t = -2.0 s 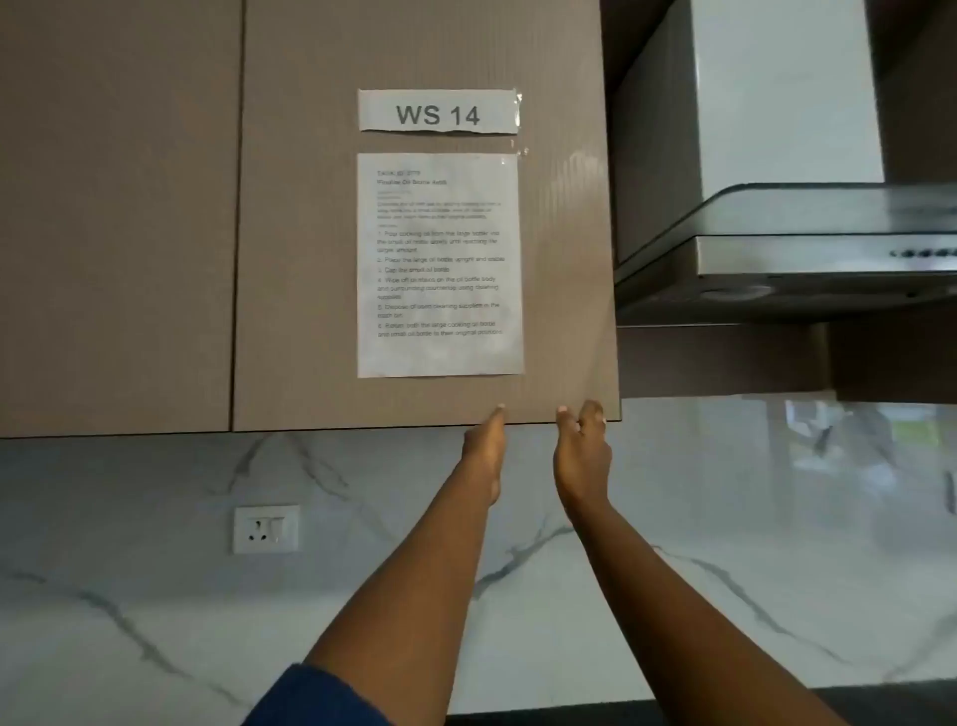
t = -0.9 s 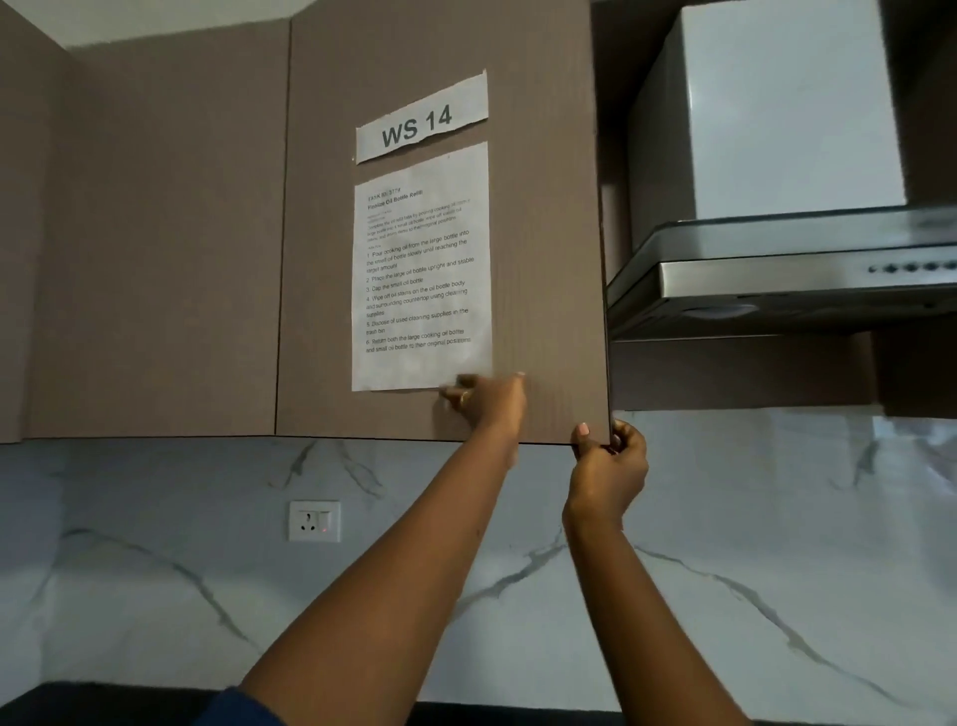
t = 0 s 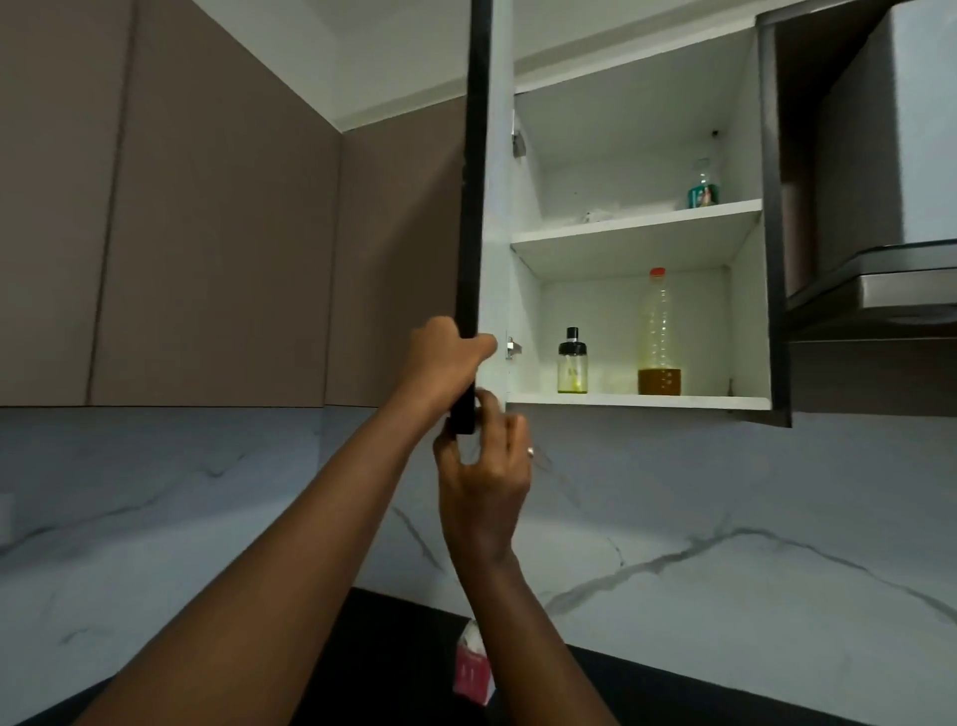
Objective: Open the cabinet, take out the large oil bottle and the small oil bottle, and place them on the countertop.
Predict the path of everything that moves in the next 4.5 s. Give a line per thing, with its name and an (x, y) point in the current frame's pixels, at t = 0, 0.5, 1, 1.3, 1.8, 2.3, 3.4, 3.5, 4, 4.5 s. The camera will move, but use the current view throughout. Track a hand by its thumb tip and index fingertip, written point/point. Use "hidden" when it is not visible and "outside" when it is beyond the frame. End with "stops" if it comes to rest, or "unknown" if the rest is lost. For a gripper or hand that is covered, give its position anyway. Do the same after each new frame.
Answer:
brown cabinet door: (486, 210) (414, 224) (413, 228) (410, 290) stops
large plastic oil bottle: (659, 338) (659, 338) (659, 338) (659, 338) (659, 338) (659, 338) (645, 325) (643, 326) (659, 428) (650, 593)
small glass oil bottle: (573, 373) (573, 373) (573, 373) (573, 373) (573, 373) (578, 376) (580, 358) (580, 362) (592, 449) (578, 615)
red bottle cap: (658, 272) (658, 272) (658, 272) (658, 272) (658, 272) (658, 272) (647, 245) (643, 243) (651, 332) (645, 495)
black dispenser cap: (573, 343) (573, 343) (573, 343) (573, 343) (573, 343) (575, 345) (575, 322) (574, 324) (581, 402) (569, 562)
left hand: (489, 340)/(478, 356) (321, 336)/(294, 325) (291, 336)/(245, 307) (427, 363)/(394, 308) (540, 370)/(526, 332) (598, 369)/(560, 361) (602, 348)/(577, 341) (603, 351)/(576, 345) (618, 441)/(589, 428) (603, 610)/(572, 588)
right hand: (443, 428)/(471, 387) (265, 448)/(307, 376) (311, 433)/(310, 397) (452, 441)/(453, 392) (610, 372)/(634, 342) (641, 349)/(703, 341) (621, 338)/(658, 329) (619, 341)/(653, 329) (637, 449)/(664, 437) (633, 628)/(668, 604)

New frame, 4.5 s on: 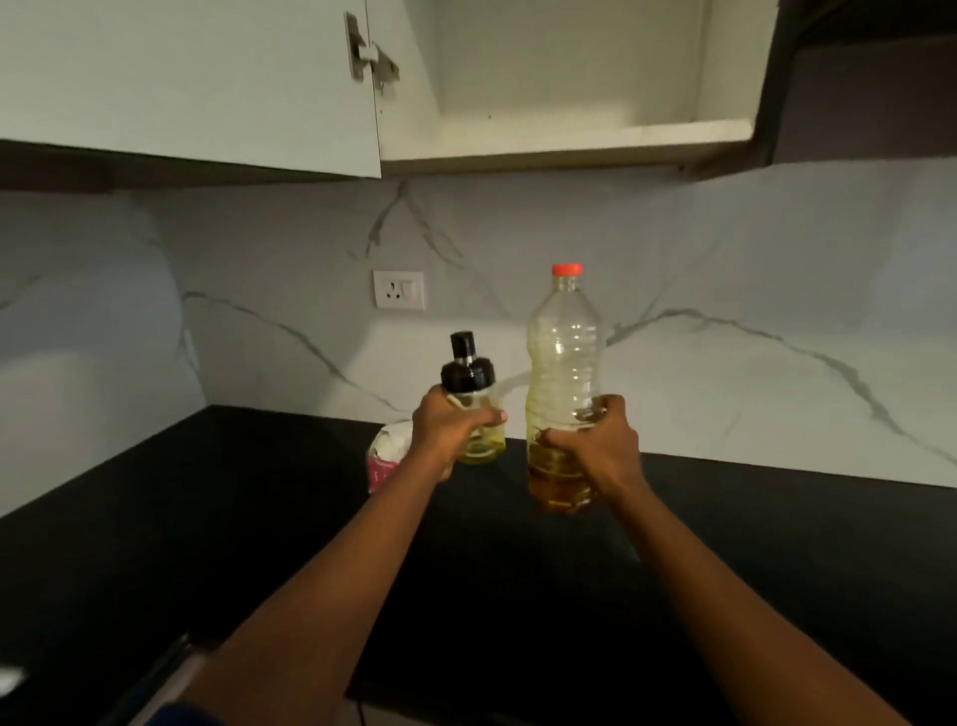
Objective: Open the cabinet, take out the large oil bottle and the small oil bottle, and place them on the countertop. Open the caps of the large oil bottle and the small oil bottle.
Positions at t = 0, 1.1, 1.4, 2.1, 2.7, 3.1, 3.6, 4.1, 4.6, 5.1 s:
large plastic oil bottle: (564, 392) (520, 470) (521, 468) (517, 464) (517, 463) (519, 460) (520, 453) (521, 452) (520, 443) (520, 443)
small glass oil bottle: (477, 425) (457, 508) (457, 502) stops
red bottle cap: (567, 271) (520, 402) (519, 399) (517, 393) (515, 387) (517, 388) (537, 401) (557, 415) (556, 535) (554, 548)
black dispenser cap: (467, 367) (455, 482) (455, 476) stops
left hand: (507, 416)/(474, 395) (477, 509)/(448, 483) (481, 502)/(446, 477) (542, 435)/(495, 400) (541, 434)/(502, 406) (542, 431)/(504, 404) (544, 425)/(507, 399) (540, 428)/(496, 398) (498, 481)/(483, 453) (453, 513)/(430, 485)
right hand: (541, 432)/(584, 401) (497, 494)/(534, 464) (494, 492)/(533, 461) (493, 382)/(523, 385) (495, 382)/(518, 382) (500, 388)/(509, 375) (515, 380)/(520, 381) (553, 424)/(564, 410) (560, 547)/(561, 518) (548, 560)/(556, 527)

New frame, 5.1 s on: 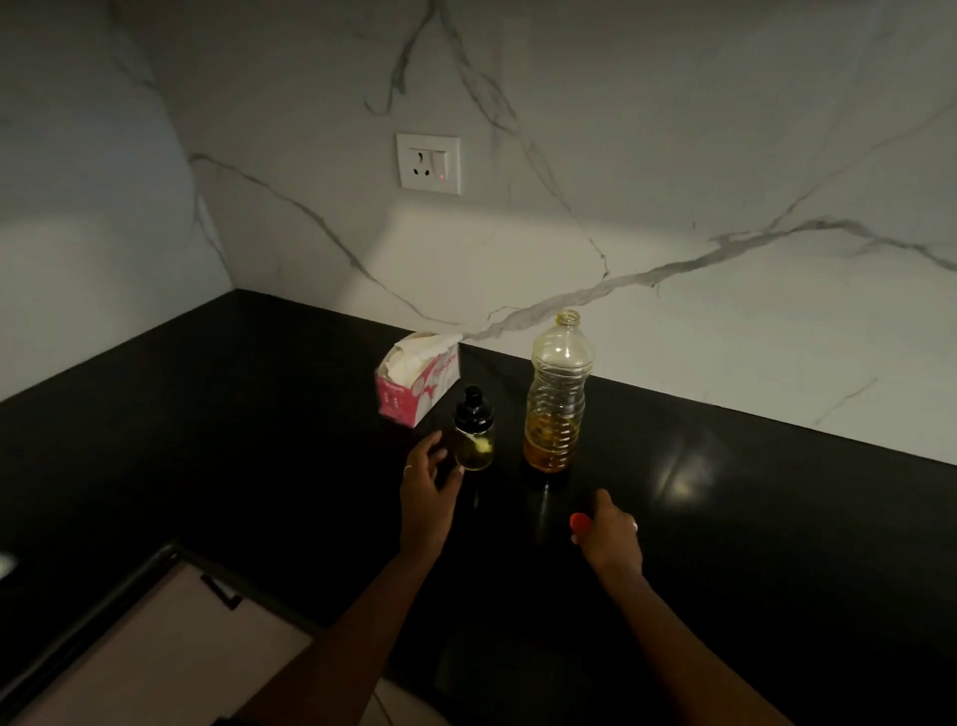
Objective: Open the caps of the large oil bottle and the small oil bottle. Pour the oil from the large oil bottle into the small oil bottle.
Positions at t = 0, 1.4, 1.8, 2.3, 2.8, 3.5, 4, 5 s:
small glass oil bottle: (474, 446) (472, 449) (464, 461) (456, 474) (452, 472) (431, 455) stops
black dispenser cap: (474, 412) (468, 424) (462, 435) (451, 445) (455, 439) (470, 440) stops
left hand: (459, 468)/(437, 429) (488, 447)/(467, 413) (484, 460)/(456, 429) (472, 477)/(450, 445) (471, 477)/(450, 440) (448, 470)/(427, 435) (450, 469)/(427, 436) (455, 470)/(430, 438)
right hand: (572, 534)/(588, 493) (467, 422)/(451, 412) (427, 415)/(464, 412) (410, 442)/(421, 416) (425, 438)/(441, 415) (472, 452)/(463, 423) (468, 453)/(473, 398) (522, 378)/(594, 361)

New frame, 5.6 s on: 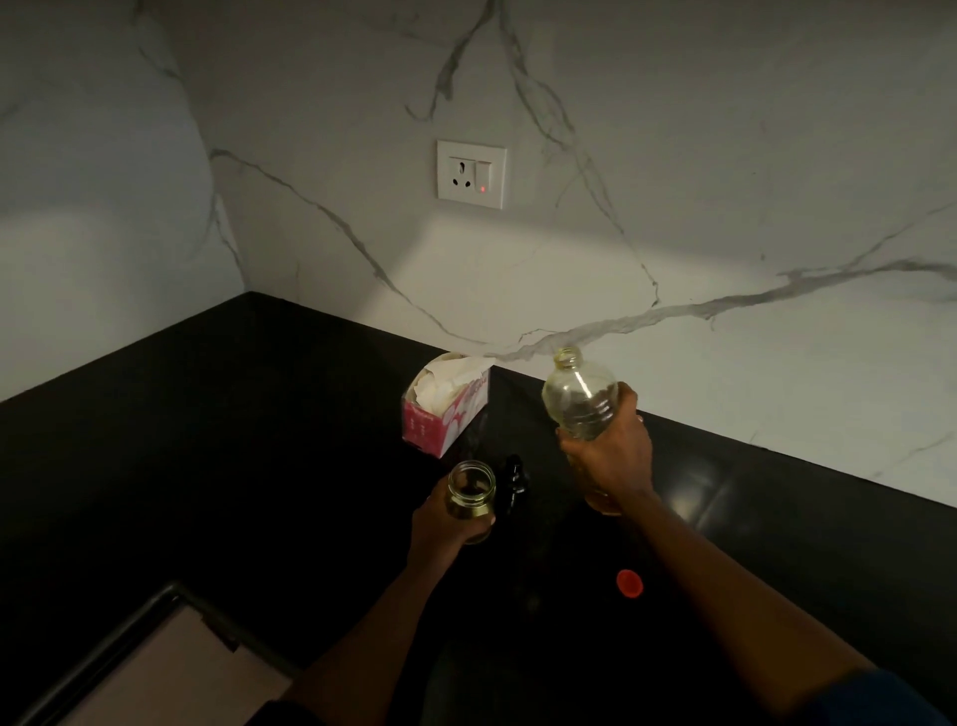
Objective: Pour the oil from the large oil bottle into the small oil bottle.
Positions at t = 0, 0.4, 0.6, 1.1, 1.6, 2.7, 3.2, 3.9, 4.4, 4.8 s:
large plastic oil bottle: (589, 430) (583, 474) (589, 487) (597, 485) (598, 473) (600, 467) stops
right hand: (556, 434)/(604, 383) (541, 498)/(549, 418) (545, 509)/(546, 430) (552, 512)/(547, 429) (556, 503)/(541, 424) stops

